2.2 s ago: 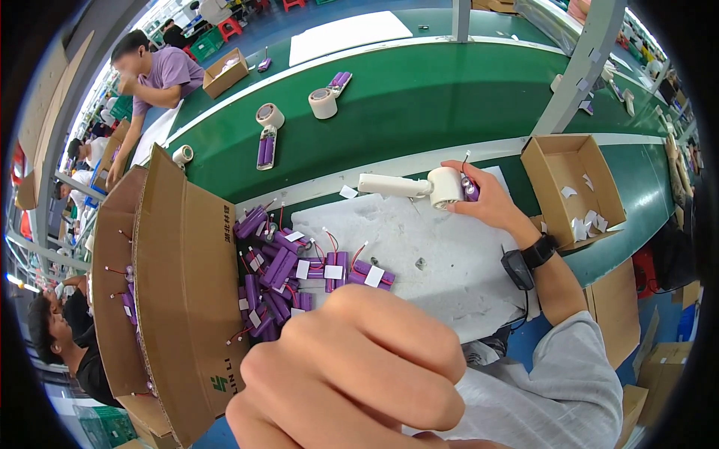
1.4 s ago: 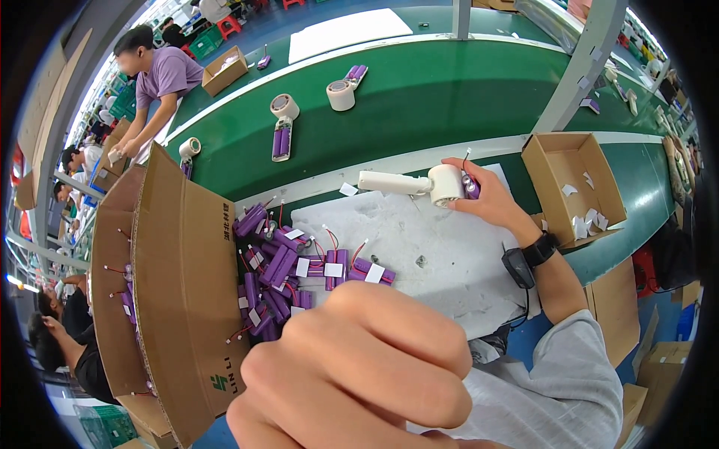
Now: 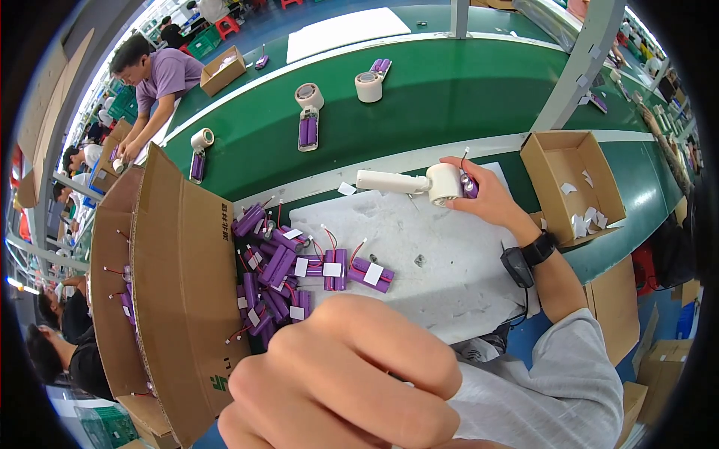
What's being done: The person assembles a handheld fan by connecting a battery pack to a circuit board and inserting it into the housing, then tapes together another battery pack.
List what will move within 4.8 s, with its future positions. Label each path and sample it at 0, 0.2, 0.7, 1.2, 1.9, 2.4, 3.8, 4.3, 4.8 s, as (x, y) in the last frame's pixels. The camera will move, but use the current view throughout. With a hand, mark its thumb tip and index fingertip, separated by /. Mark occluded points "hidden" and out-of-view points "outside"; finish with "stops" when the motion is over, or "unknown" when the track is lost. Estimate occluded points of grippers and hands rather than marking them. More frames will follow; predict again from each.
white handheld fan housing: (416, 183) (416, 183) (438, 200) (441, 223) (441, 214) (439, 217) stops
purple battery pack: (469, 185) (469, 186) (476, 184) (471, 193) (456, 218) (460, 225) (461, 216) stops
small green circuit board: hidden hidden hidden (421, 227) (420, 223) (426, 227) (420, 218) (417, 213) (418, 211)
left hand: outside/(316, 438) outside (336, 142)/(339, 107) (431, 241)/(425, 198) (425, 229)/(425, 220) (423, 230)/(427, 219) (428, 222)/(429, 215) (421, 228)/(423, 207) (423, 226)/(419, 204)
right hand: (450, 207)/(442, 162) (452, 208)/(443, 164) (469, 205)/(453, 176) (458, 207)/(444, 174) (440, 226)/(439, 214) (445, 233)/(445, 224) (438, 222)/(437, 219) stops

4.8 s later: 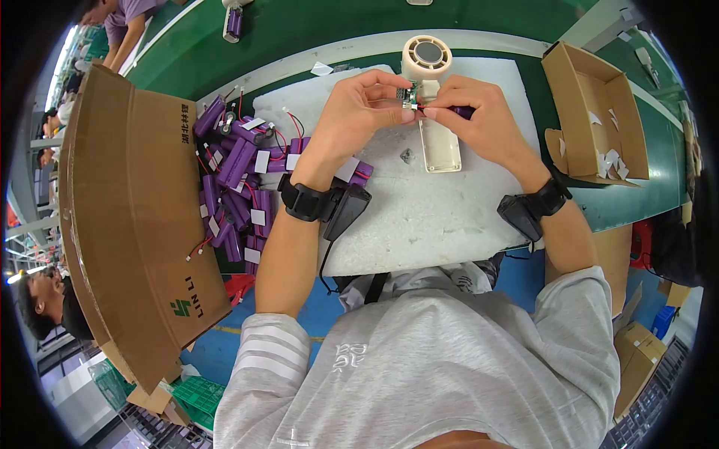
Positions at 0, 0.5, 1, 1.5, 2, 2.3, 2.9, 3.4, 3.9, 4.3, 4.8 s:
white handheld fan housing: (435, 101) (435, 101) (435, 101) (435, 101) (435, 101) (430, 108) (432, 110) (428, 112) (429, 114) (427, 113) (415, 103)
purple battery pack: (462, 112) (456, 120) (457, 120) (457, 129) (456, 131) (460, 134) (469, 137) (472, 126) (470, 133) (478, 129) (478, 117)
small green circuit board: (409, 97) (415, 98) (424, 99) (432, 98) (434, 101) (433, 100) (434, 108) (433, 107) (434, 107) (442, 111) (426, 99)
left hand: (413, 115)/(411, 89) (411, 118)/(418, 85) (413, 114)/(418, 82) (414, 113)/(415, 98) (416, 114)/(418, 100) (426, 123)/(424, 98) (428, 125)/(430, 97) (428, 121)/(428, 95) (426, 107)/(435, 89) (427, 114)/(445, 97) (418, 116)/(430, 93)
right hand: (433, 113)/(433, 108) (430, 120)/(429, 115) (429, 114)/(425, 81) (431, 115)/(429, 80) (431, 112)/(428, 82) (435, 107)/(434, 84) (444, 113)/(447, 99) (444, 108)/(443, 95) (445, 103)/(449, 92) (459, 133)/(458, 109) (474, 148)/(457, 107)

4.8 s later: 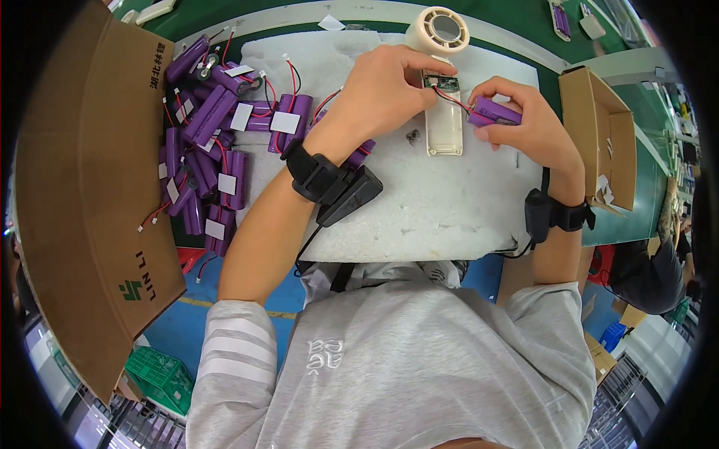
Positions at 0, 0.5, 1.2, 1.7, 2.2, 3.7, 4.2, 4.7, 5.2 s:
white handheld fan housing: (442, 83) (442, 84) (446, 86) (446, 83) (446, 85) (470, 85) outside stops
purple battery pack: (494, 113) (501, 110) (473, 141) (459, 135) (452, 133) (471, 119) outside stops
purple battery pack: (356, 149) (356, 149) (356, 149) (356, 149) (356, 149) (356, 149) (356, 149) (364, 94) (424, 53)
left hand: (431, 97)/(448, 76) (434, 97)/(446, 77) (437, 90)/(457, 77) (440, 89)/(448, 81) (439, 88)/(451, 80) (444, 115)/(458, 77) (485, 152)/(462, 153) (501, 142)/(505, 145) (453, 71)/(439, 38)
right hand: (484, 144)/(473, 98) (540, 140)/(467, 90) (477, 174)/(460, 88) (458, 169)/(454, 105) (452, 160)/(452, 119) (453, 156)/(449, 108) (394, 23)/outside (430, 80)/(430, 81) (472, 54)/(462, 56)

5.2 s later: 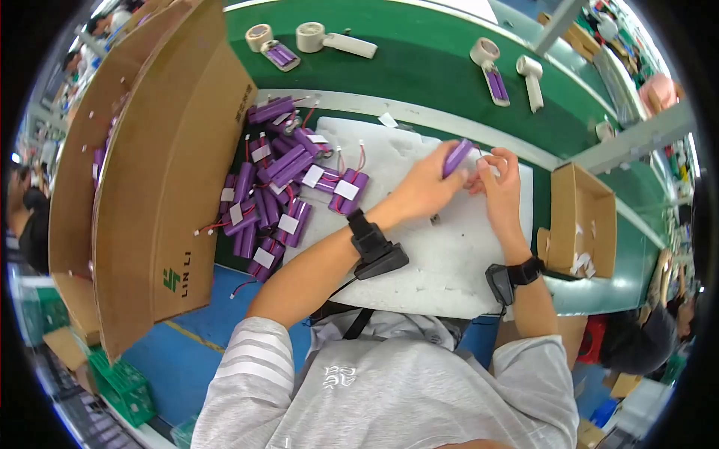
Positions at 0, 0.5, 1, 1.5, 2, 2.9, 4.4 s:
purple battery pack: (456, 158) (475, 164) (463, 165) (463, 167) (457, 166) (469, 170) (408, 118)
white handheld fan housing: (334, 42) (334, 42) (334, 42) (334, 42) (334, 42) (334, 42) (494, 145)
left hand: (473, 172)/(466, 145) (465, 162)/(470, 159) (458, 160)/(460, 154) (461, 168)/(459, 156) (450, 163)/(454, 156) (462, 168)/(462, 156) (412, 112)/(419, 107)
right hand: (488, 159)/(480, 160) (467, 181)/(459, 194) (458, 182)/(453, 198) (457, 187)/(449, 200) (455, 186)/(443, 201) (463, 191)/(454, 198) (497, 164)/(491, 140)

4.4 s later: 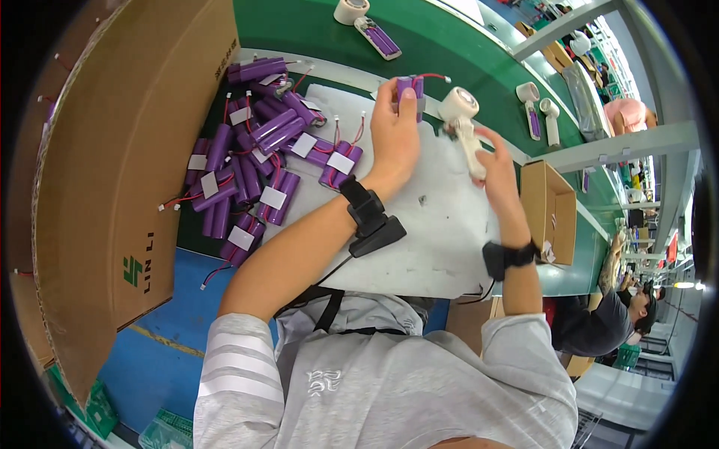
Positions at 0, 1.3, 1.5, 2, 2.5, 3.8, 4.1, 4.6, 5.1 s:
purple battery pack: (410, 97) (458, 187) (456, 189) (453, 192) (474, 185) (468, 190) (470, 196) stops
white handheld fan housing: (466, 132) (452, 176) stops
small green circuit board: (448, 130) (431, 170) (430, 174) (431, 177) (435, 164) hidden (435, 161) stops
left hand: (407, 91)/(410, 88) (432, 181)/(440, 170) (427, 182)/(439, 173) (422, 177)/(433, 179) (433, 181)/(437, 173) (448, 170)/(443, 168) (435, 177)/(444, 165) (431, 176)/(443, 160) (430, 178)/(441, 160)
right hand: (473, 151)/(468, 128) (440, 186)/(451, 178) (439, 189)/(450, 180) (439, 193)/(448, 183) (452, 186)/(453, 168) (452, 176)/(451, 169) (450, 184)/(449, 179) stops

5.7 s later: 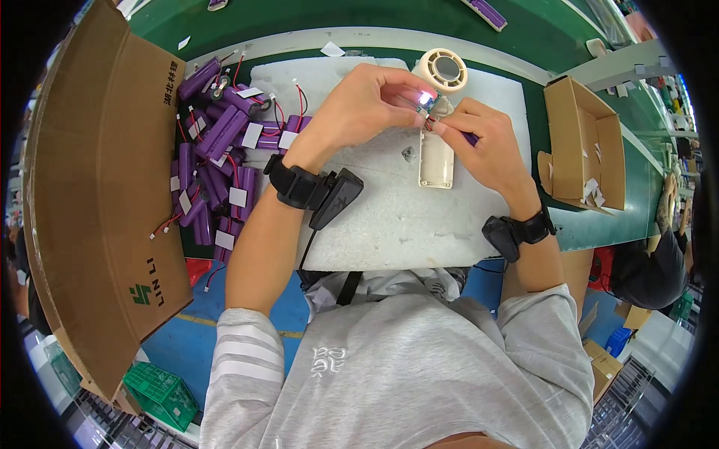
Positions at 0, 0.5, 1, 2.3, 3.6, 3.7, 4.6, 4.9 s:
purple battery pack: (471, 138) (474, 130) (472, 129) (480, 122) stops
small green circuit board: (427, 102) (435, 105) (443, 105) (446, 112) stops
left hand: (416, 123)/(433, 97) (417, 118)/(439, 93) (421, 114)/(432, 93) (428, 123)/(444, 102) (429, 125)/(444, 102) (429, 127)/(446, 103) (436, 131)/(445, 104) (436, 126)/(446, 105)
right hand: (441, 128)/(441, 124) (444, 121)/(448, 112) (445, 118)/(449, 88) (455, 116)/(455, 98) (456, 121)/(454, 106) (456, 123)/(453, 109) (452, 119)/(450, 102) (451, 118)/(451, 103)

